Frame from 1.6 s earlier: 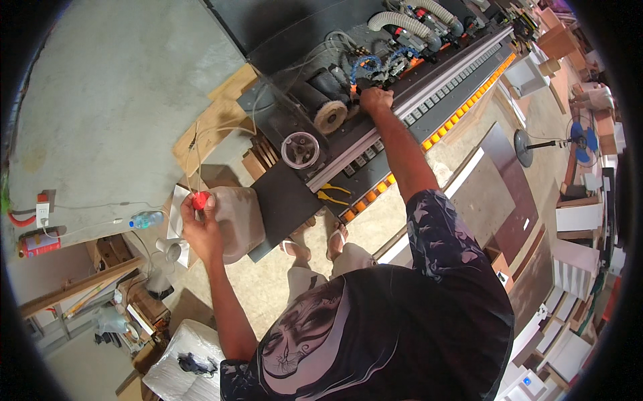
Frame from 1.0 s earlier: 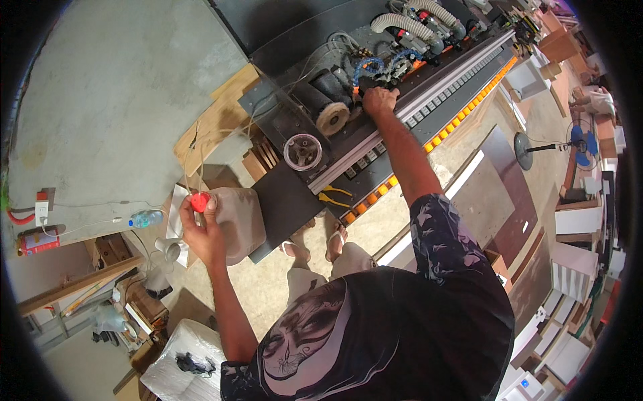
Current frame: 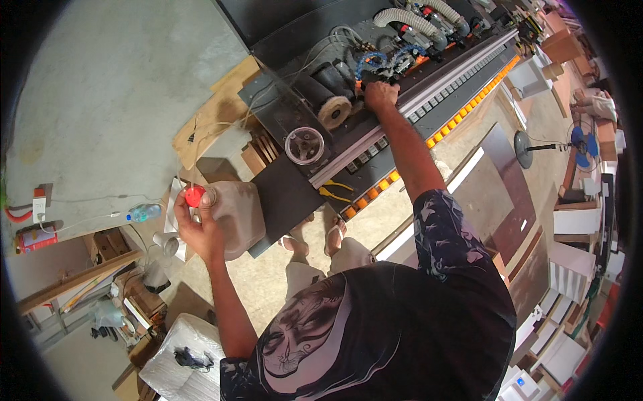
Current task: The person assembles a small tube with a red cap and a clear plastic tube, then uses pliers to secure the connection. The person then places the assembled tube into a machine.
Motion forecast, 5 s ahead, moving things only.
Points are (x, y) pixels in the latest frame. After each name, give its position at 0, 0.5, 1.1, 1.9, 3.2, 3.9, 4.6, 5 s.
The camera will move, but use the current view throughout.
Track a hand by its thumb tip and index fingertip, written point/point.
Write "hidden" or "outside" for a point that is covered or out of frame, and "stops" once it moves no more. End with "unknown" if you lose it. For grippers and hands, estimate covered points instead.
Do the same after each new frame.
right hand: (372, 96)/(372, 95) (371, 94)/(371, 94) (369, 96)/(370, 96) (371, 100)/(372, 96) (378, 103)/(379, 99) (400, 152)/(400, 135) (444, 189)/(450, 182) (423, 265)/(424, 264)

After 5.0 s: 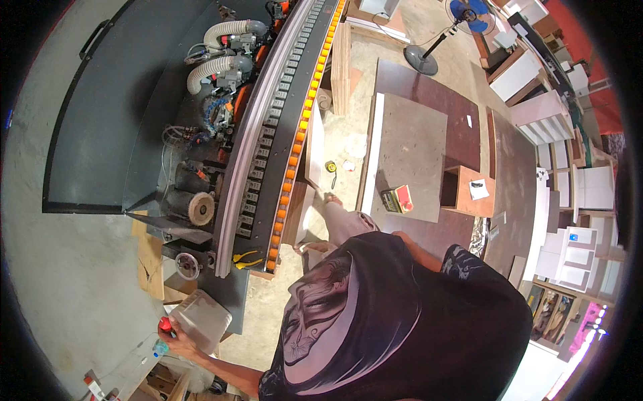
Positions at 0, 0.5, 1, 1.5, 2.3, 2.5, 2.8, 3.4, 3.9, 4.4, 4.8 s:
brownish cloth rag: hidden hidden hidden hidden (219, 156) (209, 175) (217, 177) (220, 186) (225, 181) stops
left hand: (168, 317)/(159, 321) (145, 326)/(142, 336) (285, 327)/(292, 348) (327, 267)/(330, 287) (354, 309)/(356, 312) (349, 328)/(351, 330) (352, 330)/(353, 331) (340, 344)/(341, 342) (188, 350)/(180, 360) (166, 317)/(156, 318) (169, 318)/(161, 321)
right hand: (383, 243)/(385, 240) (397, 167)/(397, 164) outside outside (229, 128)/(221, 127) (222, 172)/(218, 168) (216, 194)/(216, 177) (217, 178)/(222, 167) (239, 150)/(241, 147) (234, 158)/(241, 148) (237, 164)/(244, 151)

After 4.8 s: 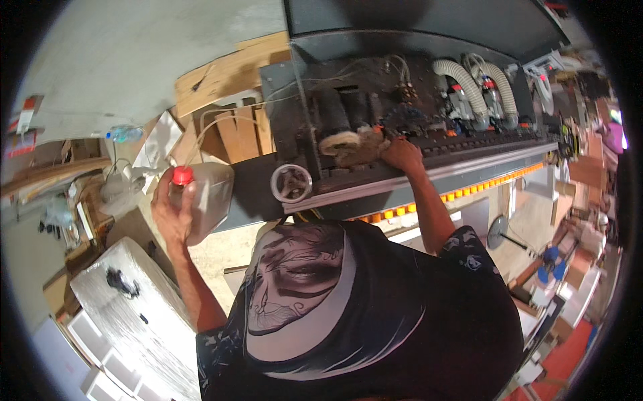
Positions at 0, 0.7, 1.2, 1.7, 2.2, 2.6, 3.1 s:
right hand: (384, 151)/(395, 149) (381, 146)/(393, 148) (381, 144)/(391, 144) (381, 142)/(388, 141) (376, 143)/(388, 142) (378, 138)/(395, 143) (387, 147)/(398, 144)

